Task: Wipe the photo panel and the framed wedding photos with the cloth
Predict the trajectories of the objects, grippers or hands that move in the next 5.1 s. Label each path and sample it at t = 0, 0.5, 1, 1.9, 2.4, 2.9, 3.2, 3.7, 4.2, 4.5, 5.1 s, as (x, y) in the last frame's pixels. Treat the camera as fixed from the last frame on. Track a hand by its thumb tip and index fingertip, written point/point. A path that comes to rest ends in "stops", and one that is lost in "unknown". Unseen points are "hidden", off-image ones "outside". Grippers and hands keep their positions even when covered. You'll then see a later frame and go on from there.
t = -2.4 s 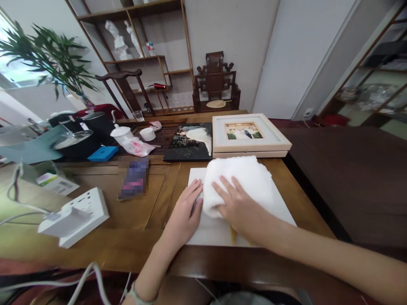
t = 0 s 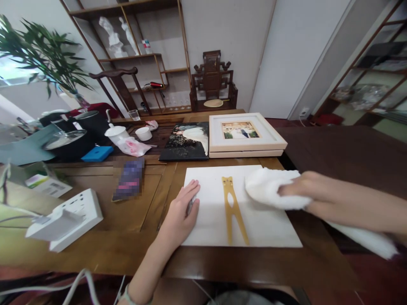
white fluffy cloth: (285, 191) (271, 179) (284, 212) (289, 223) (267, 185) (270, 191) (257, 173) (266, 211) (252, 191) (267, 239) (246, 193)
right hand: (303, 197)/(278, 201) (267, 202)/(248, 198) (300, 247)/(274, 250) (306, 256)/(278, 261) (278, 216)/(256, 216) (282, 222)/(254, 214) (262, 197)/(238, 190) (285, 243)/(256, 246) (262, 221)/(236, 221) (274, 278)/(268, 296) (239, 220)/(226, 223)

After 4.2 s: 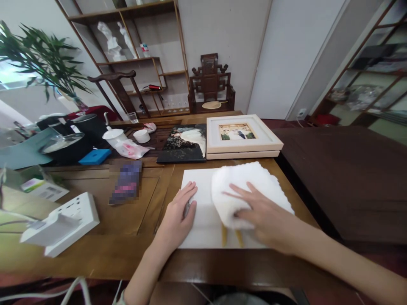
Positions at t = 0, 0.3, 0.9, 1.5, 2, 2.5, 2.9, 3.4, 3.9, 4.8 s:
white fluffy cloth: (248, 192) (263, 240) (242, 195) (235, 178) (242, 239) (228, 184) (239, 229) (221, 226) (220, 175) (247, 181)
left hand: (196, 201)/(199, 188) (196, 201)/(199, 188) (194, 200)/(199, 188) (194, 201)/(200, 188) (194, 201)/(200, 189) (193, 201)/(201, 188) (192, 200)/(199, 186) (184, 199)/(193, 183) (191, 202)/(201, 192) (191, 201)/(199, 192)
right hand: (257, 223)/(232, 223) (269, 280)/(263, 298) (235, 222)/(222, 225) (232, 199)/(212, 196) (224, 275)/(227, 276) (213, 208)/(206, 207) (220, 265)/(224, 268) (213, 265)/(209, 265) (224, 192)/(202, 190) unknown

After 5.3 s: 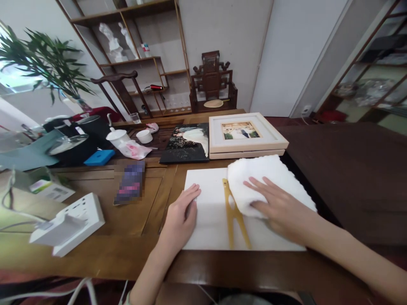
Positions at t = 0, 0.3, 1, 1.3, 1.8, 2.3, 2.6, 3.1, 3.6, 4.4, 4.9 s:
white fluffy cloth: (267, 185) (280, 220) (283, 212) (284, 216) (272, 188) (276, 196) (274, 182) (289, 217) (278, 194) (274, 196) (272, 190)
left hand: (196, 202)/(204, 192) (197, 202)/(205, 192) (196, 201)/(205, 191) (198, 201)/(206, 191) (197, 202)/(204, 192) (200, 206)/(207, 193) stops
right hand: (272, 210)/(251, 207) (293, 256)/(278, 264) (292, 248)/(272, 251) (313, 255)/(283, 257) (285, 224)/(258, 220) (302, 232)/(268, 228) (289, 212)/(258, 205) (321, 264)/(278, 253) (292, 228)/(256, 215) (292, 232)/(258, 225) (280, 212)/(248, 196)

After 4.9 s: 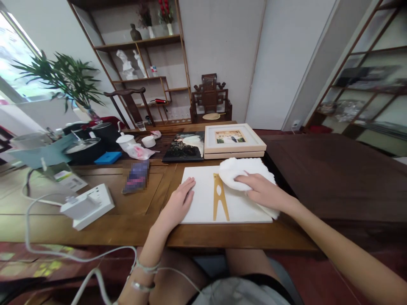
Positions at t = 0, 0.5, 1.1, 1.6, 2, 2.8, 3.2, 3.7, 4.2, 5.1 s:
white fluffy cloth: (247, 176) (241, 214) (224, 174) (219, 201) (221, 173) (216, 173) (211, 212) (204, 154) (223, 167) (248, 177)
left hand: (194, 192)/(197, 183) (193, 192)/(198, 183) (190, 191)/(199, 182) (191, 191)/(198, 183) (189, 191)/(199, 183) (187, 189)/(195, 181) (184, 183)/(190, 176) (193, 192)/(198, 186) stops
right hand: (252, 191)/(230, 183) (240, 245)/(220, 241) (218, 195)/(202, 189) (238, 212)/(216, 221) (216, 194)/(200, 189) (210, 189)/(196, 183) (219, 238)/(203, 246) (206, 169)/(190, 164) (227, 180)/(213, 179) (259, 197)/(235, 190)

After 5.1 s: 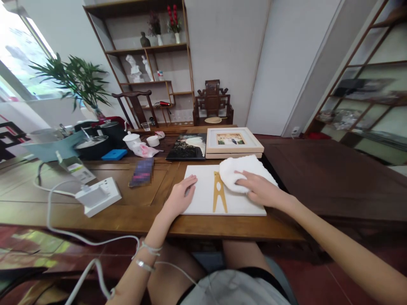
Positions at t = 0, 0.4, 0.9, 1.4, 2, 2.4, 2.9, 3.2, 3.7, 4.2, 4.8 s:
white fluffy cloth: (245, 174) (258, 196) (242, 171) (257, 203) (233, 167) (237, 185) (233, 167) (236, 183) (238, 175) (244, 194) (230, 168)
right hand: (255, 192)/(233, 186) (269, 220)/(244, 218) (244, 182)/(228, 178) (267, 225)/(241, 226) (236, 181)/(218, 176) (249, 206)/(227, 199) (238, 182)/(220, 176) (248, 205)/(225, 200) (244, 185)/(224, 176) (256, 210)/(232, 206) (231, 182)/(212, 176)

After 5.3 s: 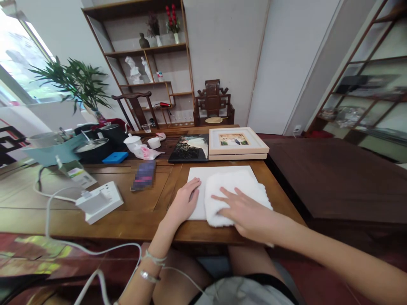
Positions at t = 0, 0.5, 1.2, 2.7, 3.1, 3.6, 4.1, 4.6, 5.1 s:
white fluffy cloth: (235, 196) (230, 183) (224, 175) (262, 178) (246, 169) (270, 216) (246, 169) (269, 211) (240, 170)
left hand: (198, 190)/(202, 183) (198, 190)/(204, 183) (196, 185)/(199, 174) (201, 191)/(205, 186) stops
right hand: (241, 219)/(215, 215) (225, 205)/(208, 198) (218, 192)/(203, 187) (259, 179)/(247, 182) (249, 179)/(231, 178) (285, 240)/(257, 245) (251, 179)/(232, 176) (288, 233)/(264, 241) (240, 177)/(222, 176)

